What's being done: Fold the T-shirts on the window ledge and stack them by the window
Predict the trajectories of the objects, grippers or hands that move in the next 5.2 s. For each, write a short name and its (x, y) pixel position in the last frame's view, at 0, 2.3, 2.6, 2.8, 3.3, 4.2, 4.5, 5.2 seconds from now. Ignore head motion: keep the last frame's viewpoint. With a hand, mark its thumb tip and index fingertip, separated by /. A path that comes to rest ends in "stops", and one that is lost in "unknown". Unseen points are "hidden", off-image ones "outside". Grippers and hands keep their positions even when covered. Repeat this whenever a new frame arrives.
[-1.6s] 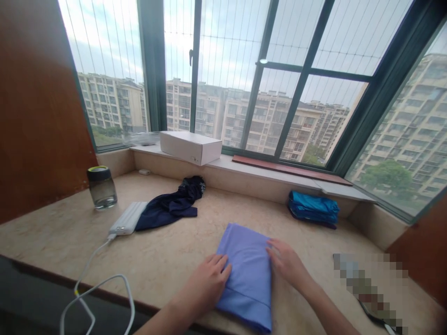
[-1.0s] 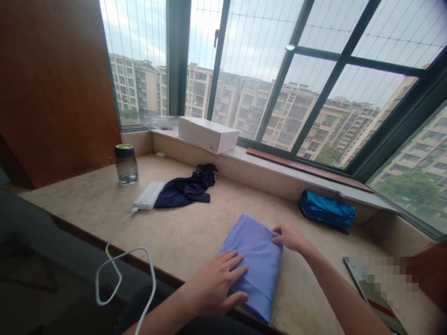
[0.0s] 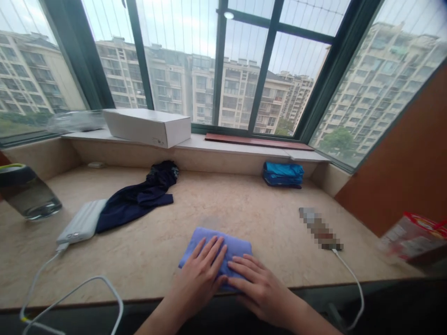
lavender T-shirt: (218, 256) (285, 168) stops
navy T-shirt with patterned shoulders: (140, 198) (140, 198) (140, 198) (140, 198) (140, 198) (202, 252) (201, 253) (204, 255)
right hand: (239, 297)/(226, 282) (276, 164)/(281, 163) (275, 165)/(280, 167) (276, 165)/(281, 166) (273, 181)/(270, 173) (236, 227)/(225, 215) (233, 225)/(225, 215) (221, 204)/(216, 199)

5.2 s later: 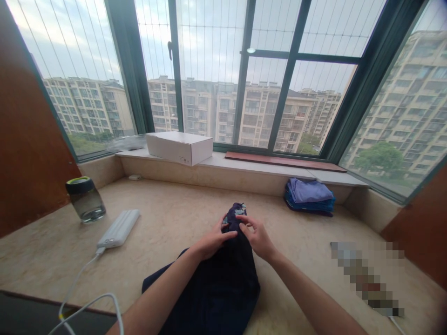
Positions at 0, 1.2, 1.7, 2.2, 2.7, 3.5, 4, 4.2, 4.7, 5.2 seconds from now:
navy T-shirt with patterned shoulders: (218, 279) (220, 259) (249, 246) (229, 251) (230, 256) (237, 263) (247, 267) stops
right hand: (239, 225)/(234, 219) (238, 240)/(236, 248) (336, 194)/(342, 209) (272, 191)/(275, 185) outside/(239, 303) (294, 301)/(281, 283) (293, 282)/(284, 271) (279, 225)/(274, 219) (298, 223)/(299, 219) (298, 221)/(293, 218)

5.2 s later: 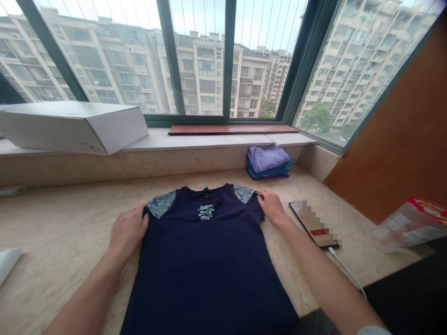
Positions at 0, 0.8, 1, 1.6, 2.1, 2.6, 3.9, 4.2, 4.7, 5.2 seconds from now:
navy T-shirt with patterned shoulders: (207, 263) (203, 270) (202, 270) (209, 267) (210, 264) (211, 259) (204, 273) (207, 272) (197, 232) (197, 225)
left hand: (148, 214)/(146, 208) (160, 209)/(155, 201) (161, 207)/(159, 204) (189, 221)/(191, 213) (189, 198)/(188, 189) unknown
right hand: (259, 195)/(255, 192) (224, 201)/(221, 196) (216, 222)/(215, 208) (215, 223)/(215, 208) (223, 194)/(223, 189) (221, 195)/(220, 188) (228, 204)/(226, 203) (228, 197)/(226, 197) (238, 198)/(232, 196) (244, 229)/(231, 223)

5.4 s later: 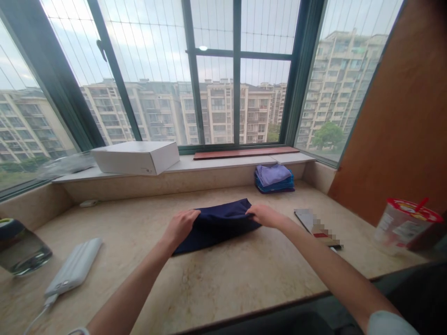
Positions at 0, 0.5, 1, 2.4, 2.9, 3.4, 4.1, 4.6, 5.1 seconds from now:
navy T-shirt with patterned shoulders: (218, 225) (218, 220) (218, 234) (222, 266) (227, 265) (234, 271) (228, 257) (211, 258) (231, 263)
left hand: (190, 219)/(201, 215) (191, 237)/(206, 227) (218, 243)/(222, 227) (210, 329)/(221, 304) unknown
right hand: (251, 214)/(243, 213) (256, 221)/(245, 219) (233, 216)/(231, 208) unknown

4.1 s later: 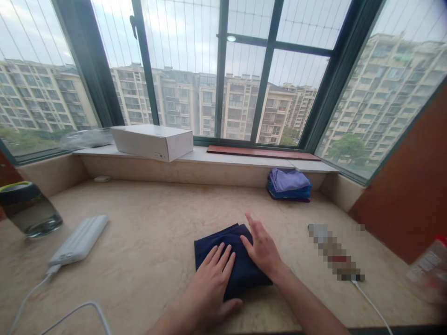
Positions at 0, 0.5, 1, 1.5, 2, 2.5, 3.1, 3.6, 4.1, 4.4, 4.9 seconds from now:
navy T-shirt with patterned shoulders: (232, 262) (214, 258) (237, 272) (249, 282) (253, 279) (282, 195) (285, 180) (255, 194) (259, 194) (263, 193) (264, 194)
left hand: (239, 308)/(239, 256) (223, 284)/(232, 260) (224, 242)/(227, 242) (239, 260)/(227, 243) (239, 260)/(236, 255) (218, 217)/(214, 226) (218, 224)/(211, 234) (217, 225)/(212, 236) (217, 229)/(212, 239) (217, 229)/(213, 239) (208, 225)/(209, 231)
right hand: (245, 240)/(244, 218) (239, 281)/(231, 271) (295, 253)/(256, 237) (265, 267)/(261, 245) (273, 277)/(259, 256) (293, 182)/(291, 183) (287, 173)/(288, 173) (256, 182)/(257, 175) (248, 195)/(252, 188) (253, 193)/(257, 188) (239, 225)/(236, 221)

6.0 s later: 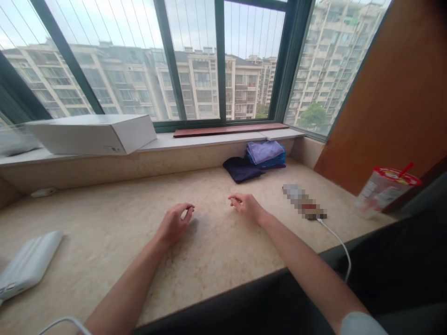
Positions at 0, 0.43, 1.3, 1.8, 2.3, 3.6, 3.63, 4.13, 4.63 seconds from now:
lavender T-shirt: (265, 151) (265, 151) (265, 151) (263, 151) (235, 167) (205, 213) (205, 214) (208, 213) (201, 214)
left hand: (193, 209)/(195, 211) (194, 210)/(195, 211) (193, 211)/(196, 213) (191, 213)/(196, 215) (193, 210)/(195, 198) (188, 211)/(192, 201) (190, 211)/(192, 201) (201, 219)/(202, 204) (171, 202)/(188, 198)
right hand: (231, 201)/(227, 201) (231, 202)/(226, 202) (231, 200)/(226, 197) (244, 163)/(247, 158) (241, 167)/(242, 162) (210, 216)/(209, 208) (211, 215)/(210, 209) (216, 202)/(213, 203) (210, 222)/(208, 196)

